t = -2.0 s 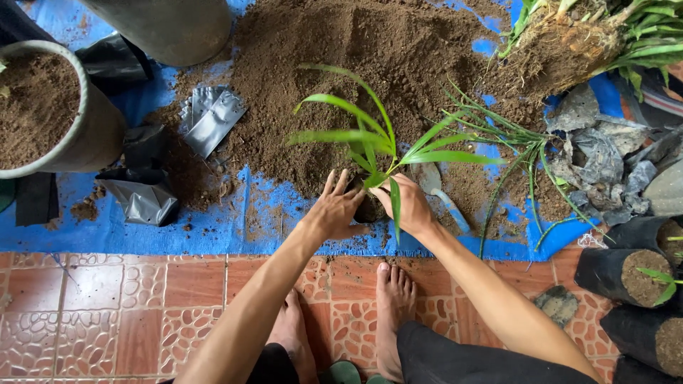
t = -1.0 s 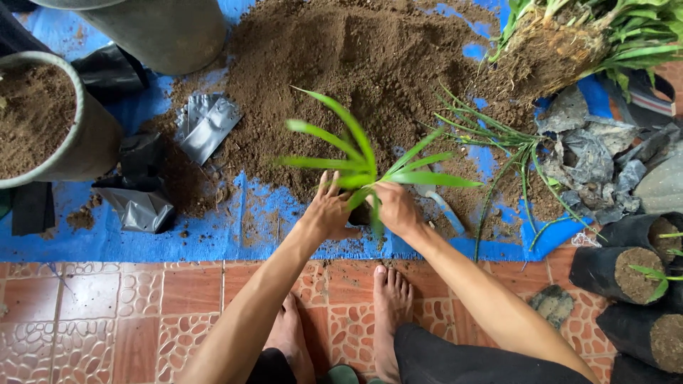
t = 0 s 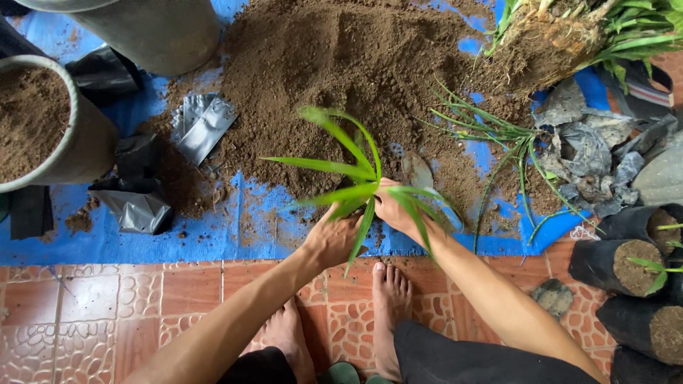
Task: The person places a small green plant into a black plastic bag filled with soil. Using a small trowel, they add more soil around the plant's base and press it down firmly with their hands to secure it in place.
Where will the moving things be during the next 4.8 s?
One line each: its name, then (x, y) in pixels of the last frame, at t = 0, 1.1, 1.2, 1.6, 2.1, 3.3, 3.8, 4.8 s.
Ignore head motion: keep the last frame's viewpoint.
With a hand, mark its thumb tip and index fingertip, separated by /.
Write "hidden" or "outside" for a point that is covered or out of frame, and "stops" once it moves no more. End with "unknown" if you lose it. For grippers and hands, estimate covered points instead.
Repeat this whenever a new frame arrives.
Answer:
small green palm seedling: (376, 179) (376, 169) (376, 169) (362, 177) (359, 178) (362, 169) (365, 167) (377, 160)
small trowel with blue handle: (430, 190) (430, 190) (430, 190) (430, 190) (432, 180) (399, 159) (419, 214) (388, 222)
left hand: (361, 243)/(360, 220) (368, 209)/(357, 186) (369, 198)/(363, 186) (357, 190)/(358, 192) (373, 184)/(356, 203) (366, 191)/(346, 199) (364, 190)/(355, 188) (362, 188)/(355, 186)
right hand: (371, 194)/(372, 200) (371, 197)/(382, 200) (369, 195)/(374, 194) (377, 190)/(378, 195) (438, 208)/(445, 201) (410, 173)/(406, 168) (454, 224)/(450, 216) (411, 213)/(405, 232)

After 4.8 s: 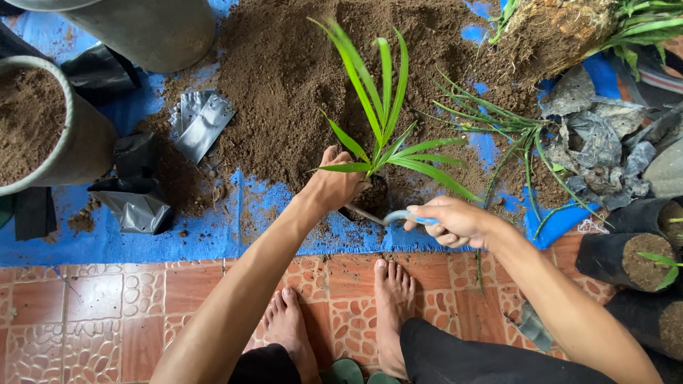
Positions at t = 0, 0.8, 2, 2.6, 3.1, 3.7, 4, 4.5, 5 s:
small green palm seedling: (378, 155) (366, 162) (366, 166) (366, 168) (366, 167) (366, 169) (365, 166) (364, 164) (364, 160)
small trowel with blue handle: (388, 218) (442, 178) (423, 186) (411, 184) (410, 186) (406, 195) (402, 191) (445, 162) (382, 147)
left hand: (363, 183)/(356, 181) (359, 187)/(351, 188) (364, 185)/(349, 194) (365, 187)/(347, 199) (365, 187)/(348, 196) (365, 183)/(349, 196) (361, 186)/(348, 197) (356, 188)/(346, 194) (360, 184)/(351, 188)
right hand: (412, 208)/(406, 227) (456, 195)/(452, 193) (429, 195)/(428, 184) (415, 190)/(406, 188) (425, 198)/(420, 193) (421, 213)/(414, 198) (424, 215)/(419, 199) (464, 177)/(467, 171) (385, 153)/(390, 162)

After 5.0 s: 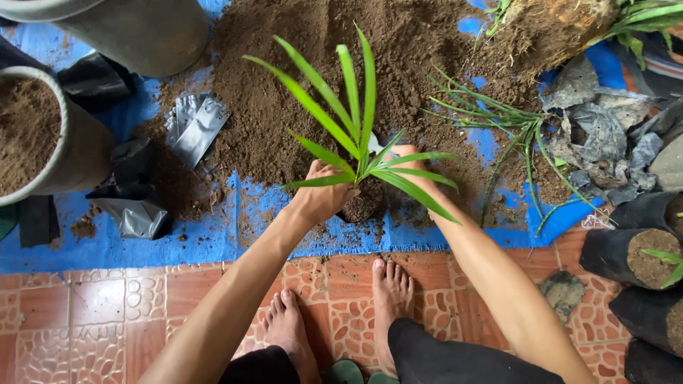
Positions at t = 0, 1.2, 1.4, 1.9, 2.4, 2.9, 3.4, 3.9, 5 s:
small green palm seedling: (361, 164) (375, 156) (374, 156) (372, 157) (369, 160) (362, 181) (369, 165) (368, 164) (392, 155)
small trowel with blue handle: (380, 149) (376, 231) (377, 231) (382, 237) (406, 227) (439, 194) (424, 194) stops
left hand: (357, 188)/(348, 192) (362, 189)/(351, 189) (362, 188)/(351, 189) (358, 187)/(348, 189) (361, 187)/(353, 189) (360, 191)/(359, 192) (364, 208)/(357, 179) (366, 229)/(351, 192) (374, 239)/(332, 189)
right hand: (385, 156)/(389, 164) (415, 225)/(406, 226) (412, 224)/(406, 233) (428, 240)/(418, 239) (448, 235)/(444, 226) (452, 213)/(461, 191) (351, 246)/(362, 197) (369, 230)/(367, 193) (382, 206)/(382, 173)

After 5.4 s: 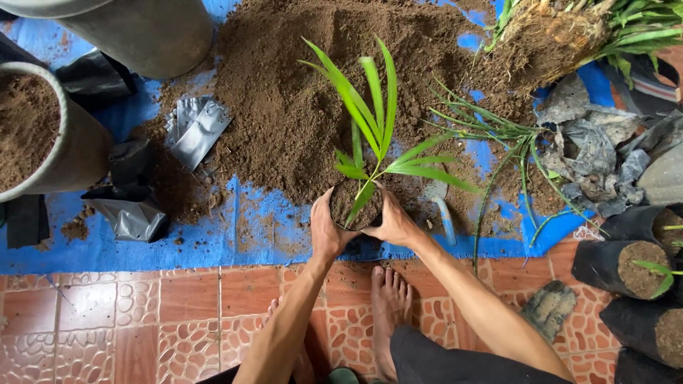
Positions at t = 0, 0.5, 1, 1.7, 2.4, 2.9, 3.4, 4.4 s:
small green palm seedling: (380, 158) (366, 157) (337, 166) (340, 162) (364, 158) (368, 171) (362, 148) (354, 131)
small trowel with blue handle: (440, 201) (440, 201) (440, 201) (440, 201) (440, 201) (440, 201) (440, 201) (406, 240)
left hand: (364, 232)/(334, 188) (370, 230)/(330, 185) (376, 218)/(324, 190) (365, 230)/(330, 187) (372, 223)/(335, 181) (382, 221)/(337, 184) (380, 215)/(338, 175) (369, 220)/(338, 172)
right hand: (357, 230)/(371, 177) (364, 229)/(369, 174) (353, 232)/(357, 172) (358, 231)/(367, 170) (354, 194)/(357, 193) (369, 191)/(366, 188) (394, 179)/(393, 164) (427, 252)/(420, 246)

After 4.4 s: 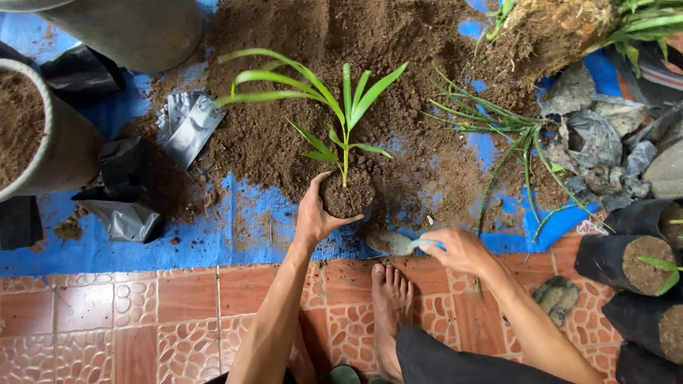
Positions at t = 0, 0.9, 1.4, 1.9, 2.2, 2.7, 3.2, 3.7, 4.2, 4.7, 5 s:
small green palm seedling: (346, 128) (348, 129) (353, 129) (347, 133) (348, 131) (348, 132) (347, 131) (348, 129) (360, 194) (343, 146) (335, 140)
small trowel with blue handle: (400, 243) (395, 169) (381, 158) (406, 199) (378, 215) (378, 218) (421, 184) (419, 176) stops
left hand: (364, 219)/(331, 171) (364, 217)/(321, 174) (375, 211)/(317, 180) (372, 213)/(317, 181) (371, 212)/(316, 181) (370, 216)/(317, 181) (374, 213)/(315, 183) (371, 212)/(312, 184) (364, 210)/(312, 178) (366, 226)/(334, 189) (365, 228)/(339, 189)
right hand: (424, 250)/(417, 243) (413, 171)/(407, 166) (389, 164)/(392, 157) (437, 204)/(433, 196) (411, 213)/(406, 205) (414, 210)/(407, 221) (448, 196)/(445, 185) (352, 187)/(353, 163) (356, 208)/(345, 194) (353, 227)/(367, 185) (345, 235)/(357, 190)

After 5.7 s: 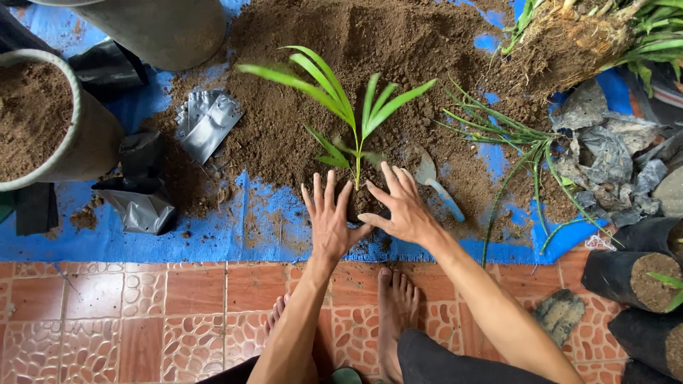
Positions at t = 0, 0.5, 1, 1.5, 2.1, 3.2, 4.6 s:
small green palm seedling: (359, 133) (368, 173) (362, 174) (367, 171) (359, 190) (369, 198) (362, 183)
small trowel with blue handle: (433, 181) (433, 181) (433, 181) (433, 181) (433, 181) (437, 175) (401, 182)
left hand: (373, 222)/(351, 182) (383, 222)/(363, 187) (370, 225)/(360, 192) (384, 228)/(362, 187) (382, 223)/(361, 196) (366, 199)/(367, 184) (375, 221)/(344, 184)
right hand: (361, 218)/(367, 187) (358, 224)/(360, 185) (371, 228)/(373, 182) (367, 225)/(374, 197) (359, 222)/(366, 195) (450, 189)/(449, 180) (422, 201)/(417, 194)

